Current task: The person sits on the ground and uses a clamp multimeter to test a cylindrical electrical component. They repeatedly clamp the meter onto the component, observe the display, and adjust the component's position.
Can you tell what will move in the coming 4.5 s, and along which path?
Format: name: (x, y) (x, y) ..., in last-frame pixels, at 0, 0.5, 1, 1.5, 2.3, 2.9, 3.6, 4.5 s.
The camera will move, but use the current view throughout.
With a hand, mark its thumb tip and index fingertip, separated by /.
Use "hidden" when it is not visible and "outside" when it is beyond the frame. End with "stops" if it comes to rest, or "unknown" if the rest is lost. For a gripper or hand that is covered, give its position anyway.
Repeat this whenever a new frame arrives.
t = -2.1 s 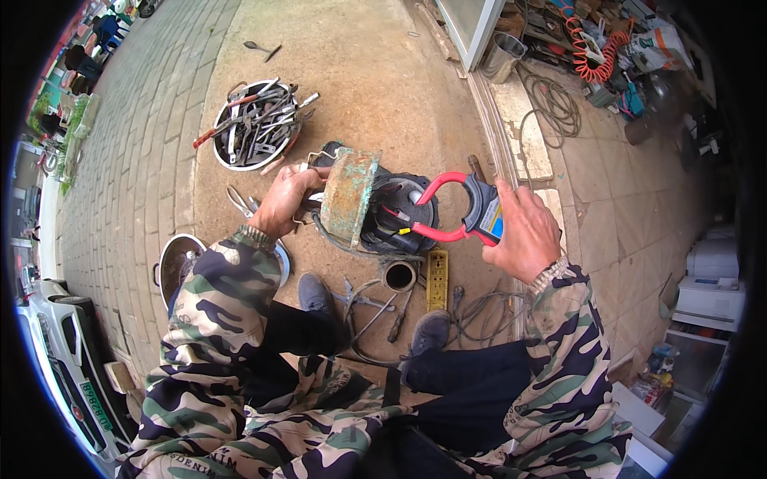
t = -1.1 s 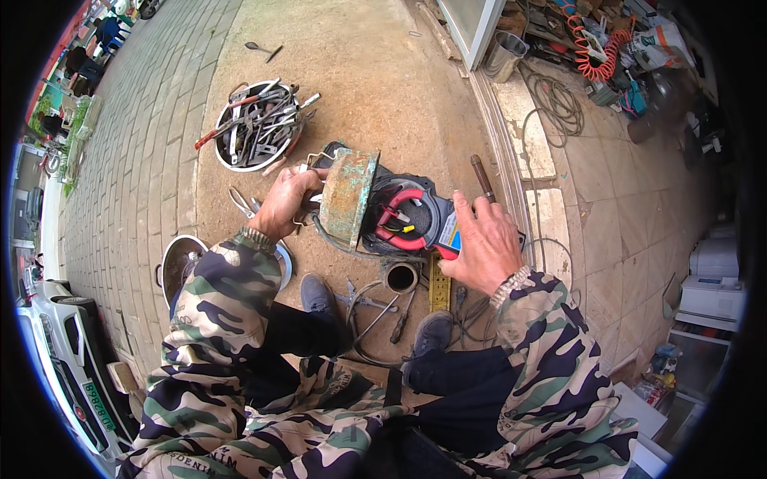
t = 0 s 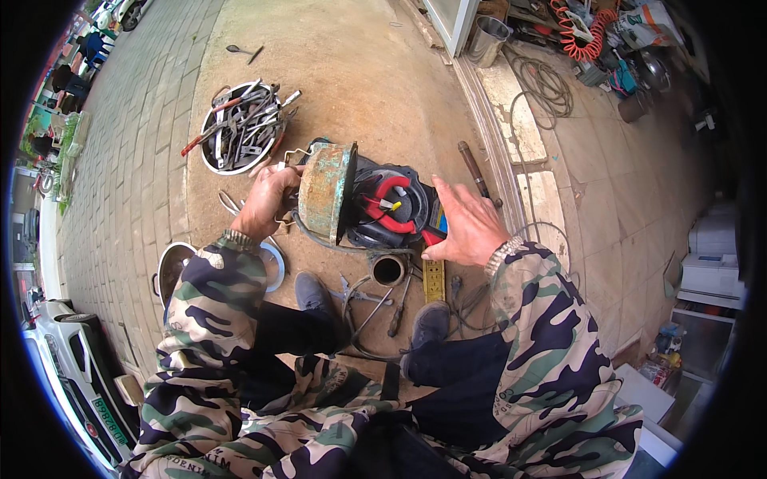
rusty green pump motor cover: (326, 193) (317, 190) (306, 192) (309, 190) (301, 196) (298, 195) stops
dark power plug with cord: (455, 285) (455, 285) (458, 284) (440, 296) (431, 292) stops
left hand: (296, 182)/(315, 175) (293, 177)/(291, 180) (280, 168)/(290, 168) (282, 170)/(290, 173) (277, 172)/(288, 172) (275, 168)/(287, 165) (267, 170)/(287, 168) (267, 170)/(286, 168)
right hand: (432, 250)/(446, 176) (488, 286)/(499, 288) (452, 293)/(462, 295) (437, 305)/(446, 306) (424, 300)/(435, 302) (426, 295)/(433, 298) stops

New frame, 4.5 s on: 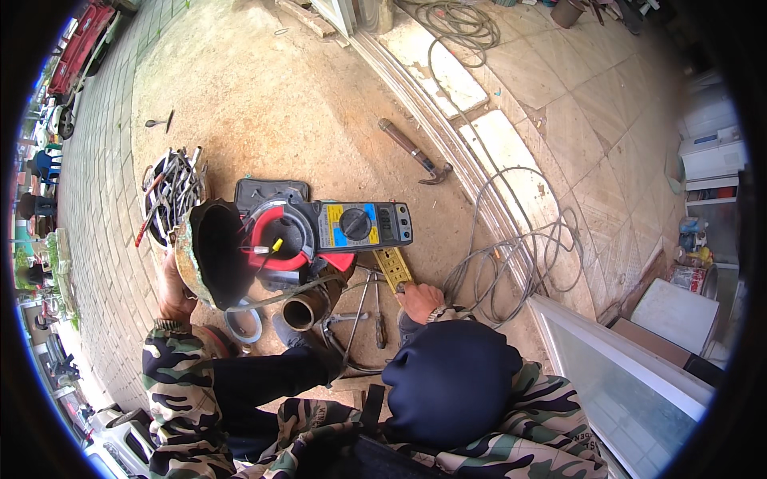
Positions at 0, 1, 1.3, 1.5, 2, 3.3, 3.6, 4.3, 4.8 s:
clamp multimeter with red jaws: (320, 228) (320, 228) (320, 228) (320, 228) (320, 228) (320, 228) (332, 224) (316, 230) (351, 194)
rusty green pump motor cover: (212, 253) (211, 254) (212, 254) (211, 255) (212, 253) (233, 243) stops
dark power plug with cord: (403, 287) (400, 288) (401, 288) (400, 288) (401, 288) (428, 274) stops
left hand: (180, 245)/(197, 234) (182, 248)/(196, 235) (182, 243)/(197, 233) (181, 243)/(197, 232) (181, 243)/(195, 232) (203, 250)/(220, 231) (203, 247)/(215, 239) (204, 248)/(221, 232) (201, 247)/(218, 233)
right hand: (398, 296)/(409, 293) (398, 296)/(408, 293) (398, 297)/(409, 293) (398, 298)/(408, 294) (399, 298)/(409, 293) (366, 268)/(360, 186) (363, 262)/(363, 177) (356, 251)/(353, 193) (409, 222)/(412, 165)

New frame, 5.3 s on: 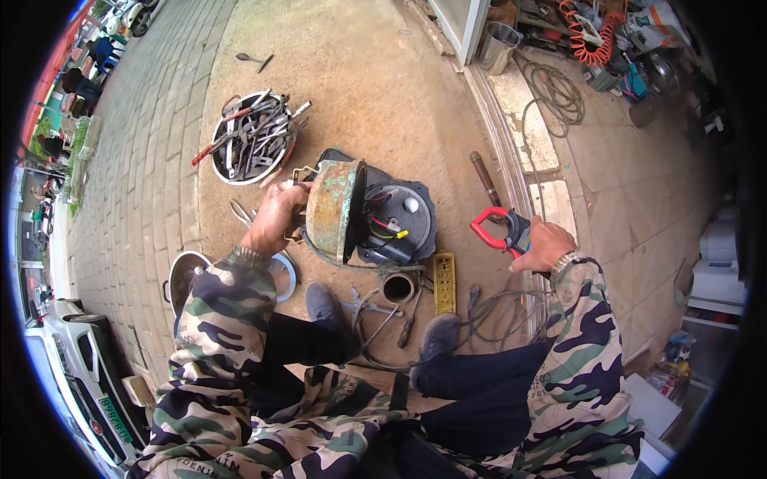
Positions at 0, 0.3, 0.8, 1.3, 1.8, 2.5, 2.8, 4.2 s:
clamp multimeter with red jaws: (515, 232) (514, 228) (464, 272) (409, 305) stops
rusty green pump motor cover: (336, 210) (332, 211) (344, 207) (356, 205) (358, 203) (346, 205) stops
black cylindrical capacitor: (397, 249) (397, 249) (397, 249) (397, 249) (397, 248) (403, 251) (406, 261) (406, 264)
left hand: (306, 198)/(321, 193) (303, 199)/(305, 203) (305, 196)/(324, 191) (317, 195)/(336, 191) (319, 195)/(339, 187) (315, 194)/(327, 194) stops
right hand: (515, 270)/(540, 232) (513, 268)/(537, 229) (477, 299)/(494, 265) (467, 290)/(478, 272) (418, 258)/(434, 239) (426, 256)/(436, 256) (440, 272)/(438, 272) (437, 275)/(433, 269)

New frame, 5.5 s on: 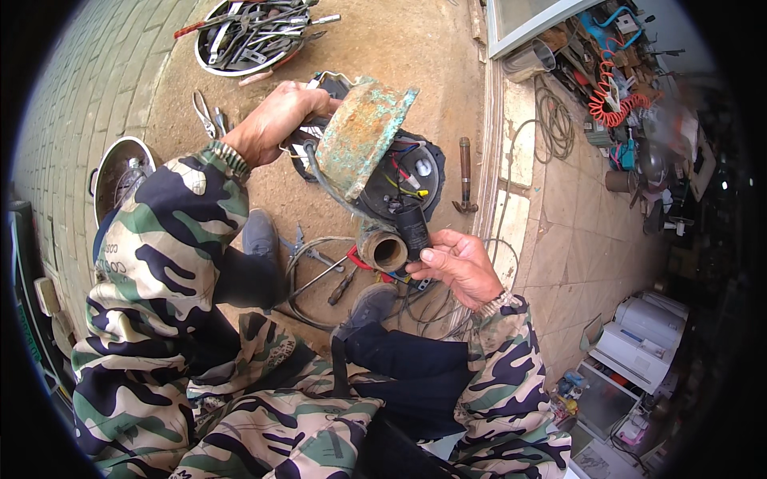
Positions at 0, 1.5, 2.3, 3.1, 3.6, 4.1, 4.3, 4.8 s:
left hand: (331, 104)/(339, 114) (328, 108)/(332, 116) (328, 109)/(327, 122) (327, 107)/(319, 123) (326, 110)/(323, 123) stops

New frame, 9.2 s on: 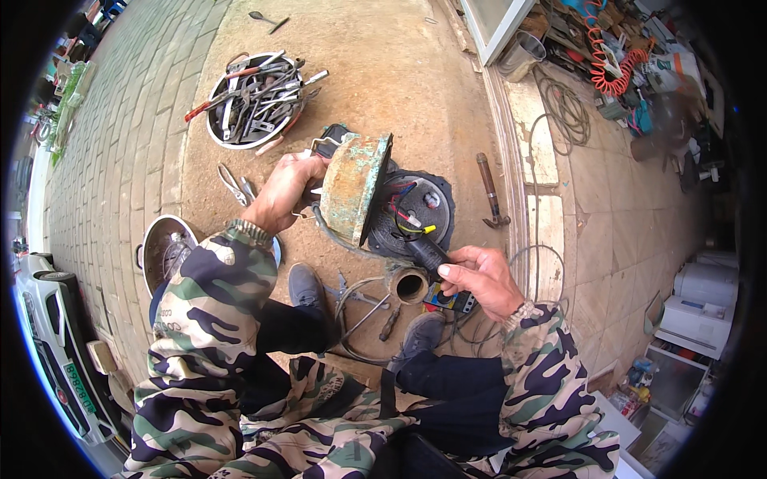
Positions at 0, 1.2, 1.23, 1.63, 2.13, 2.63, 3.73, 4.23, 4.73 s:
black cylindrical capacitor: (429, 256) (428, 247) (429, 246) (430, 245) (427, 243) (429, 246) (425, 238) (424, 217) (418, 221)
left hand: (324, 174)/(335, 175) (354, 169)/(371, 167) (345, 168)/(363, 166) (319, 177)/(339, 176) (318, 175)/(316, 181) (318, 175)/(329, 178) (318, 178)/(334, 176) (320, 177)/(332, 178) (315, 176)/(320, 181)
right hand: (445, 269)/(443, 265) (459, 258)/(460, 252) (454, 256)/(455, 249) (445, 255)/(446, 246) (441, 250)/(441, 244) (441, 254)/(442, 248) (438, 249)/(440, 236) (440, 225)/(439, 213) (440, 230)/(439, 219)

